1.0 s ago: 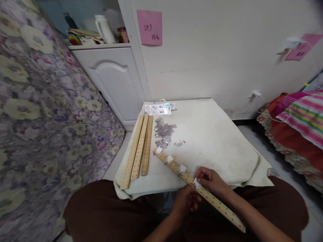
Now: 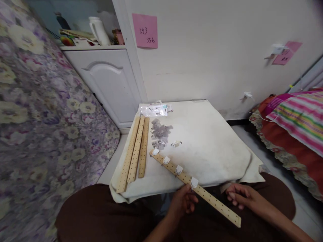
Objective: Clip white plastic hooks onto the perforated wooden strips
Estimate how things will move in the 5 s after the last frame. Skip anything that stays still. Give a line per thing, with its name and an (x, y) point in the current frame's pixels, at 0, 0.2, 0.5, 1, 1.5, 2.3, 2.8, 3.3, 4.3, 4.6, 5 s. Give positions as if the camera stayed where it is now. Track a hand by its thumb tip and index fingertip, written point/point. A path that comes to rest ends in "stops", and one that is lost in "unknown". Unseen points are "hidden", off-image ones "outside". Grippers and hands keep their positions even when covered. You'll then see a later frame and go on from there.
perforated wooden strip with white hooks: (193, 185) (193, 185) (193, 184) (193, 185) (192, 185) (194, 185) (197, 166) (198, 152) (196, 154) stops
white plastic hook: (194, 182) (194, 182) (194, 182) (193, 182) (193, 182) (195, 181) (197, 162) (199, 149) (196, 150) stops
left hand: (189, 182)/(195, 192) (189, 183)/(194, 192) (188, 183)/(195, 191) (188, 184)/(194, 192) (188, 183)/(194, 193) (191, 185)/(197, 192) (194, 164)/(199, 170) (193, 160)/(197, 163) (174, 150)/(175, 146) (174, 146)/(175, 145) (174, 149)/(175, 151)
right hand: (228, 194)/(230, 198) (240, 213)/(236, 215) (241, 224)/(235, 222) (233, 221)/(231, 223) (232, 221)/(231, 223) (236, 219)/(234, 221) (232, 202)/(229, 205) (220, 182)/(218, 184) (215, 184)/(212, 187) (221, 185)/(217, 186) (228, 186)/(223, 185)

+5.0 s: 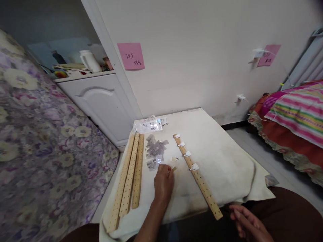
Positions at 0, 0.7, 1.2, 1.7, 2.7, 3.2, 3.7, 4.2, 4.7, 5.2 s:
white plastic hook: (174, 169) (202, 194) (202, 184) (201, 180) stops
left hand: (171, 170)/(172, 172) (199, 201)/(198, 195) (198, 187)/(200, 187) (198, 183)/(199, 185) (190, 168)/(192, 169) stops
right hand: (235, 211)/(230, 209) (206, 195)/(205, 192) (205, 183)/(203, 179) (205, 179)/(203, 177) (199, 168)/(195, 162) (198, 167)/(195, 164) (198, 167)/(195, 163) (195, 165)/(195, 163) (194, 165)/(196, 163) (197, 163)/(197, 163)

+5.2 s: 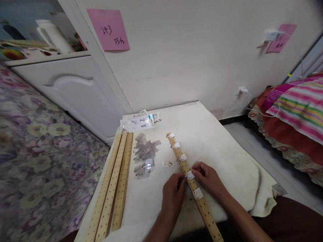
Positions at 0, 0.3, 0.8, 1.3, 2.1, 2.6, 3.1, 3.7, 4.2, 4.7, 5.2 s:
left hand: (185, 179)/(187, 177) (184, 180)/(186, 177) (182, 180)/(182, 177) (190, 206)/(190, 203) (193, 201)/(193, 201) (194, 202)/(195, 202) (194, 204)/(196, 204) (195, 204)/(196, 204) (193, 204)/(195, 203) (174, 189)/(177, 185) (171, 166)/(173, 167)
right hand: (194, 171)/(194, 171) (199, 174)/(197, 173) (201, 175)/(199, 174) (206, 184)/(206, 184) (203, 193)/(204, 193) (203, 193)/(204, 193) (204, 194)/(204, 194) (202, 194)/(203, 193) (201, 193)/(202, 192) (204, 185)/(205, 186) (203, 186)/(205, 186)

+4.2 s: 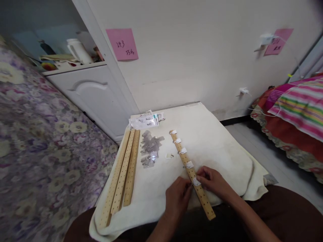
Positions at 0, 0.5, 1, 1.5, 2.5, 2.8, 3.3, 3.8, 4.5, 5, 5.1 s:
white plastic hook: (169, 156) (169, 156) (169, 153) (170, 167) (197, 179) (193, 180) (196, 188) (203, 192) (207, 200) stops
left hand: (190, 187)/(192, 186) (174, 174)/(177, 171) (172, 157)/(174, 158) (168, 161)/(168, 164) (196, 180)/(196, 186) (192, 175)/(191, 180) (188, 180)/(193, 188) (200, 197)/(199, 198) (199, 205)/(202, 206) (198, 208)/(203, 208) (198, 208)/(203, 208)
right hand: (197, 178)/(198, 178) (200, 172)/(201, 173) (199, 172)/(201, 173) (200, 170)/(200, 170) (200, 178)/(200, 177) (196, 187)/(196, 181) (197, 185)/(198, 185) (206, 193)/(202, 189) (209, 197)/(209, 198) stops

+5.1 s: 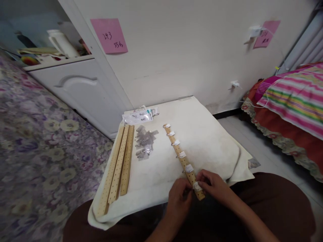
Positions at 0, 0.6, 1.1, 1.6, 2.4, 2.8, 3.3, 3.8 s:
left hand: (189, 192)/(193, 192) (190, 192)/(193, 192) (190, 193)/(194, 192) (191, 193)/(194, 191) (193, 192)/(194, 193) (193, 193)/(194, 192) (176, 186)/(178, 187) (169, 185)/(170, 188)
right hand: (200, 183)/(198, 183) (200, 184)/(200, 185) (200, 184)/(200, 185) (200, 183)/(200, 184) (200, 181)/(201, 183) (202, 178)/(203, 181) (207, 197)/(207, 200) (198, 194)/(199, 196)

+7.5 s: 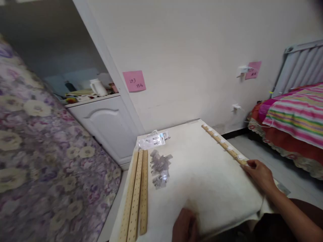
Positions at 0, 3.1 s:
perforated wooden strip: (144, 190) (198, 206)
left hand: (195, 221)/(197, 226) (154, 214)/(161, 198)
right hand: (243, 164)/(247, 163) (233, 215)/(226, 205)

